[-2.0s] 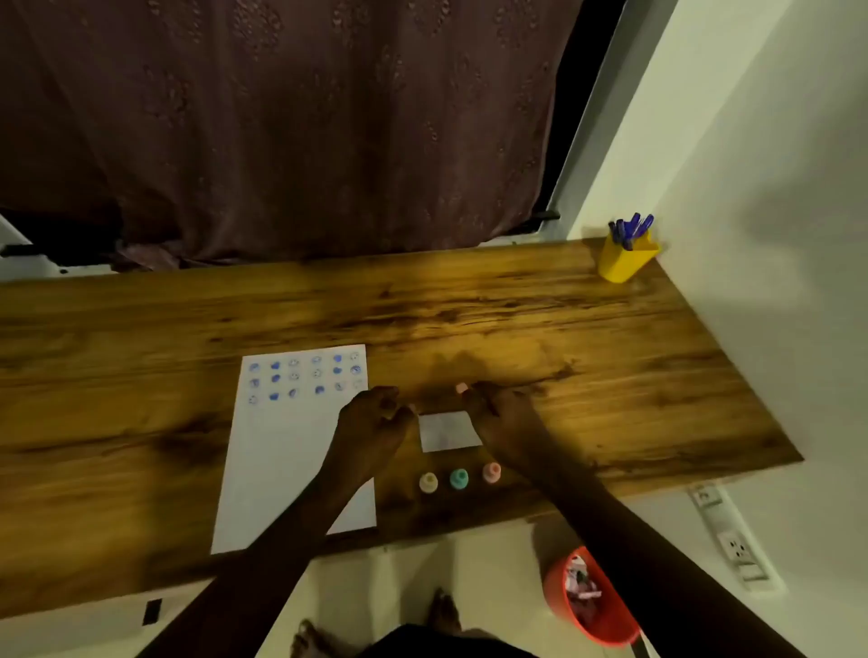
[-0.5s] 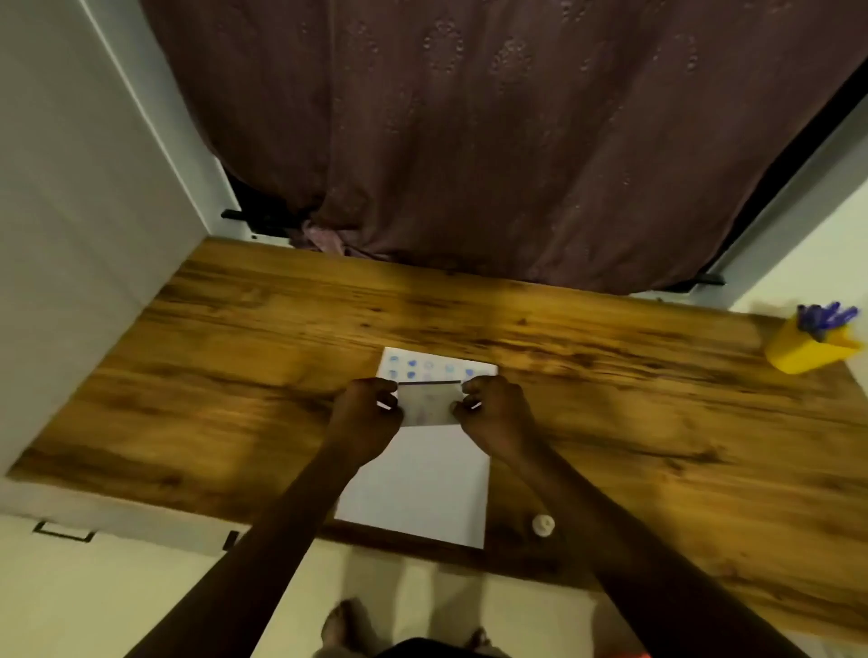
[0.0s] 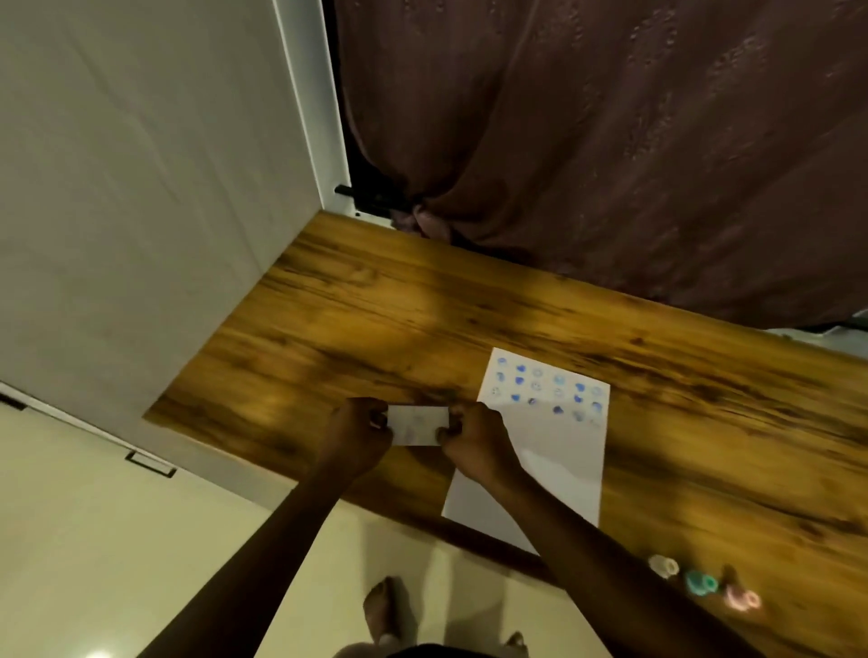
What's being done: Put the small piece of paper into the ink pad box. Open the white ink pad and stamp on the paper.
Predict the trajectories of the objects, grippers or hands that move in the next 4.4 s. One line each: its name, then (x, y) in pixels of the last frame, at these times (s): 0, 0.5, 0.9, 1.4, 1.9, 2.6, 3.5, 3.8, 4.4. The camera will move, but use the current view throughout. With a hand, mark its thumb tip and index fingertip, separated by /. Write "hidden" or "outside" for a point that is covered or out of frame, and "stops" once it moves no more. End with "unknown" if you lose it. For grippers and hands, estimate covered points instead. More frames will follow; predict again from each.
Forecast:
small cream-white stamp: (663, 566) (663, 566) (663, 566) (663, 566) (663, 566) (663, 566) (663, 566) (664, 566) (637, 499)
left hand: (384, 435)/(386, 419) (384, 448)/(378, 426) (382, 454)/(375, 418) (388, 445)/(381, 408) (388, 445)/(384, 406) (393, 456)/(382, 415) (600, 522)/(592, 484) (633, 554)/(626, 514) (635, 523)/(637, 484)
right hand: (435, 429)/(444, 409) (418, 439)/(434, 410) (430, 451)/(425, 416) (430, 408)/(428, 394) (431, 398)/(432, 377) (434, 392)/(438, 389) (655, 541)/(645, 511) (686, 578)/(669, 551) (661, 503)/(656, 495)

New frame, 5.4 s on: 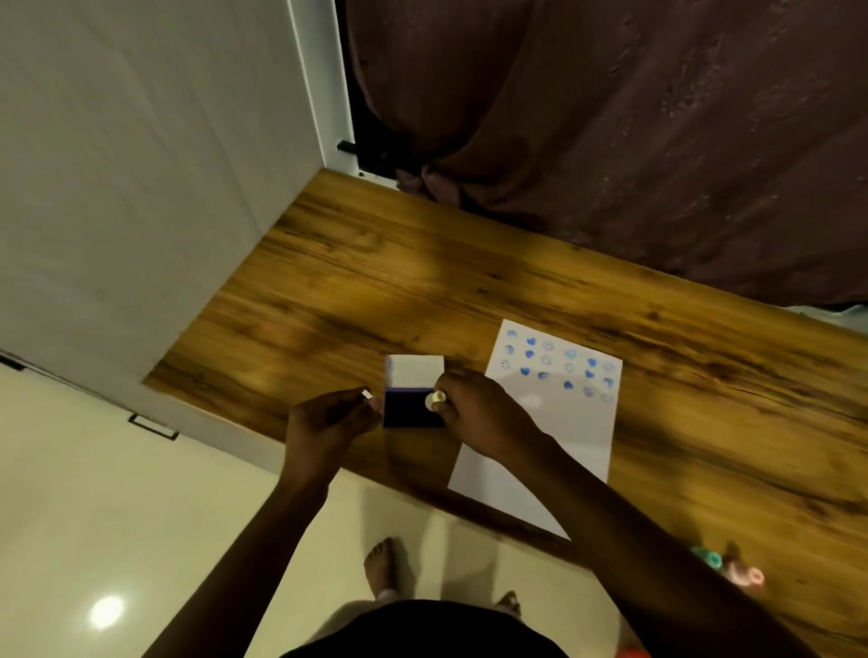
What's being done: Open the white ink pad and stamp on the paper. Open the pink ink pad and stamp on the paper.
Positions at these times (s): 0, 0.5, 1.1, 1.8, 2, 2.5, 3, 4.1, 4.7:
small cream-white stamp: (435, 400) (427, 401) (442, 383) (503, 374) (501, 374) (509, 367) (566, 414) (709, 457) (708, 434)
white stamp cap: (366, 395) (370, 384) (388, 379) (399, 382) (405, 380) (432, 380) (546, 413) hidden hidden
left hand: (375, 405)/(375, 399) (376, 395)/(380, 388) (393, 391)/(395, 376) (402, 395)/(404, 381) (410, 393)/(408, 378) (439, 395)/(436, 376) (549, 431)/(557, 390) (674, 488)/(690, 460) (660, 517)/(667, 495)
right hand: (436, 404)/(439, 389) (429, 412)/(429, 394) (435, 389)/(443, 381) (495, 375)/(506, 368) (494, 378)/(507, 371) (503, 365)/(514, 371) (566, 419)/(562, 402) (715, 463)/(707, 452) (712, 441)/(706, 428)

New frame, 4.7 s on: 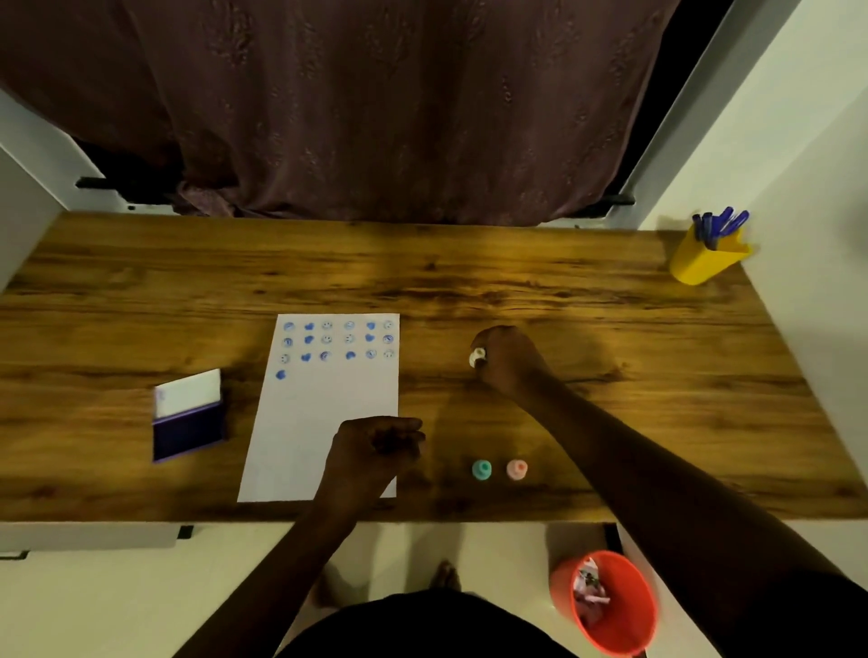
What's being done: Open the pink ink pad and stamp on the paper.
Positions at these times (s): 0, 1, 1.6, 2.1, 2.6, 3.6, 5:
small pink stamp: (517, 469) (518, 443) (436, 401) (259, 391) (185, 426) (181, 424) (292, 367)
pink stamp cap: hidden hidden (406, 405) (209, 423) (91, 442) (133, 418) (253, 422)
left hand: (418, 448)/(419, 426) (476, 454)/(474, 424) (404, 415)/(410, 397) (209, 428)/(207, 413) (87, 448)/(99, 444) (127, 425)/(144, 414) (252, 422)/(257, 415)
right hand: (480, 362)/(476, 352) (507, 447)/(516, 446) (441, 412)/(432, 390) (253, 394)/(274, 390) (182, 426)/(200, 416) (185, 427)/(198, 413) (292, 374)/(302, 358)

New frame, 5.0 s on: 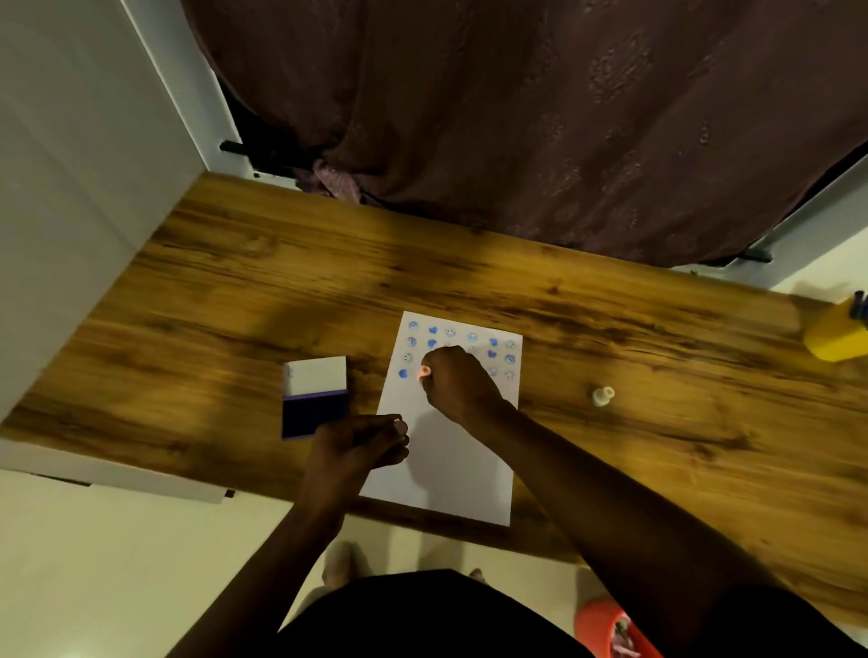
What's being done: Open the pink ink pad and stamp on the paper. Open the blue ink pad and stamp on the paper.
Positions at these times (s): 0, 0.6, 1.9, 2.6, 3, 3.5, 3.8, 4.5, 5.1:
small pink stamp: (425, 372) (428, 371) (599, 437) (633, 402) stops
small teal stamp: (606, 516) (606, 516) (606, 516) (606, 516) (606, 516) (609, 510) (604, 514) (465, 450) (308, 419)
pink stamp cap: (400, 425) (391, 415) (595, 435) hidden hidden hidden hidden hidden hidden
teal stamp cap: hidden hidden hidden hidden hidden hidden hidden (457, 449) (218, 428)
left hand: (400, 425)/(403, 418) (394, 417)/(390, 401) (596, 448)/(612, 416) (592, 460)/(589, 439) (590, 460)/(592, 439) (588, 468)/(589, 447) (596, 482)/(588, 456) (458, 460)/(459, 435) (217, 439)/(218, 423)
right hand: (419, 377)/(427, 363) (421, 370)/(433, 363) (610, 430)/(596, 438) (640, 406)/(637, 400) (638, 407)/(639, 385) (600, 515)/(616, 495) (600, 510)/(608, 499) (474, 446)/(469, 441) (294, 426)/(307, 403)

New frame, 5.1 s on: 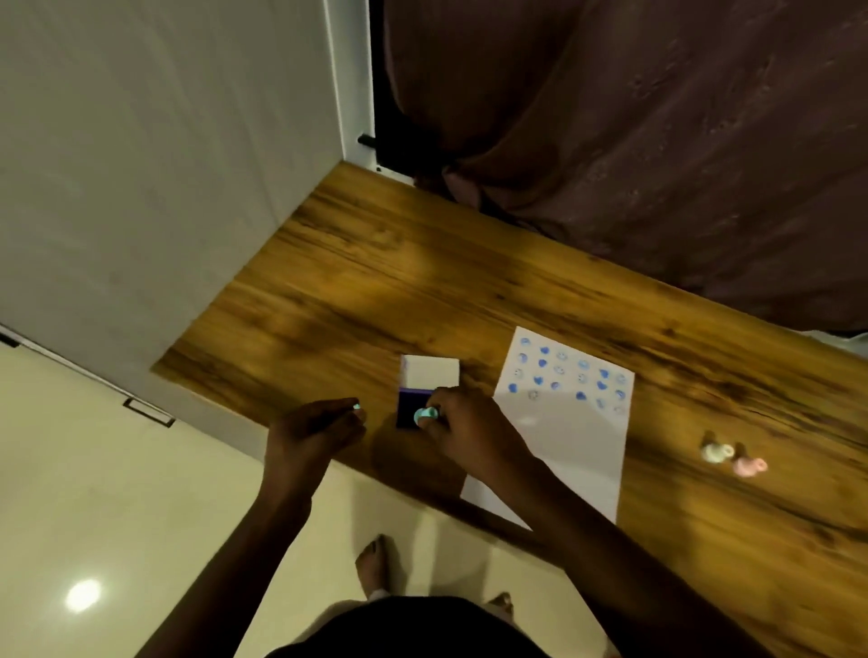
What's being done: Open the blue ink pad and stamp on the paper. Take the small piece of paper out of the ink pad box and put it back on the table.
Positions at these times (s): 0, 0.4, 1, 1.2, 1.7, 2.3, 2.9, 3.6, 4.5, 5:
small teal stamp: (426, 415) (410, 412) (413, 410) (451, 384) (565, 395) (559, 398) (604, 375) (697, 470) (815, 493) (791, 484)
teal stamp cap: (357, 408) (345, 399) (388, 387) (414, 390) (474, 406) (482, 396) (525, 405) (681, 464) hidden hidden
left hand: (356, 418)/(356, 403) (346, 406)/(347, 393) (391, 400)/(393, 388) (413, 404)/(416, 388) (473, 417)/(463, 391) (482, 408)/(475, 381) (527, 420)/(530, 395) (677, 475)/(710, 444) (736, 523)/(746, 499) (720, 521)/(736, 503)
right hand: (420, 420)/(429, 400) (408, 412)/(415, 396) (412, 411)/(421, 390) (446, 386)/(449, 386) (561, 395)/(570, 390) (547, 398)/(562, 390) (604, 370)/(601, 381) (694, 479)/(688, 459) (808, 502)/(813, 490) (792, 491)/(787, 467)

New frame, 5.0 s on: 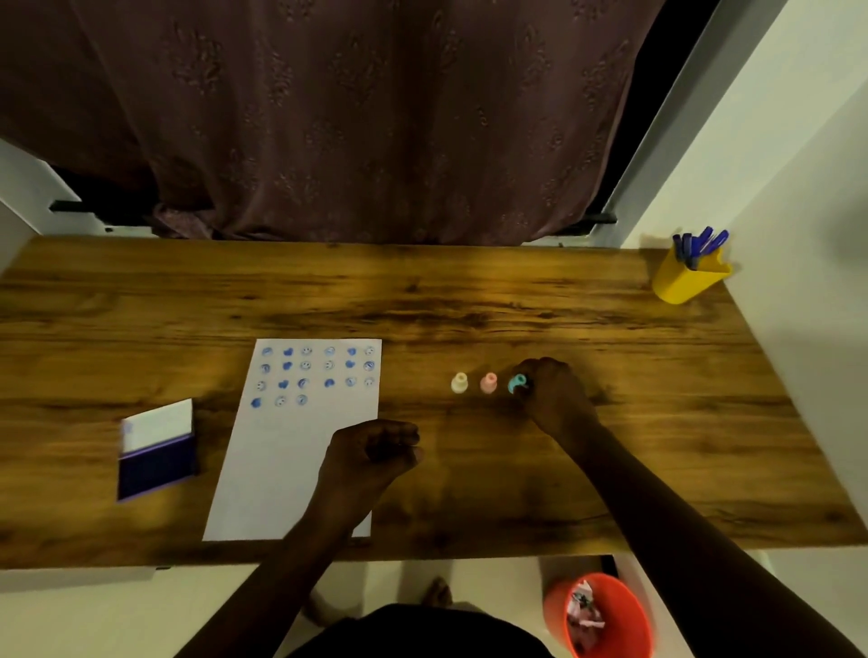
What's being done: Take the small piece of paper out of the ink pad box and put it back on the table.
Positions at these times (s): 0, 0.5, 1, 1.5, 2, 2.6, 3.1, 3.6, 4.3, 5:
ink pad box with white lid: (157, 449) (157, 449) (157, 449) (157, 449) (159, 447) (158, 448) (156, 472) (154, 475) (219, 428) (471, 437)
left hand: (419, 452)/(419, 431) (345, 426)/(339, 403) (137, 449)/(139, 439) (87, 465)/(84, 451) (113, 459)/(114, 443) (110, 456)/(116, 446) (94, 481)/(102, 470) (108, 490)/(106, 471) (182, 439)/(173, 418) (445, 431)/(438, 414)
right hand: (520, 389)/(516, 370) (446, 369)/(440, 352) (229, 405)/(236, 397) (186, 421)/(191, 417) (183, 424)/(191, 419) (186, 423)/(190, 412) (189, 452)/(186, 445) (181, 456)/(180, 445) (254, 424)/(256, 404) (510, 439)/(507, 429)

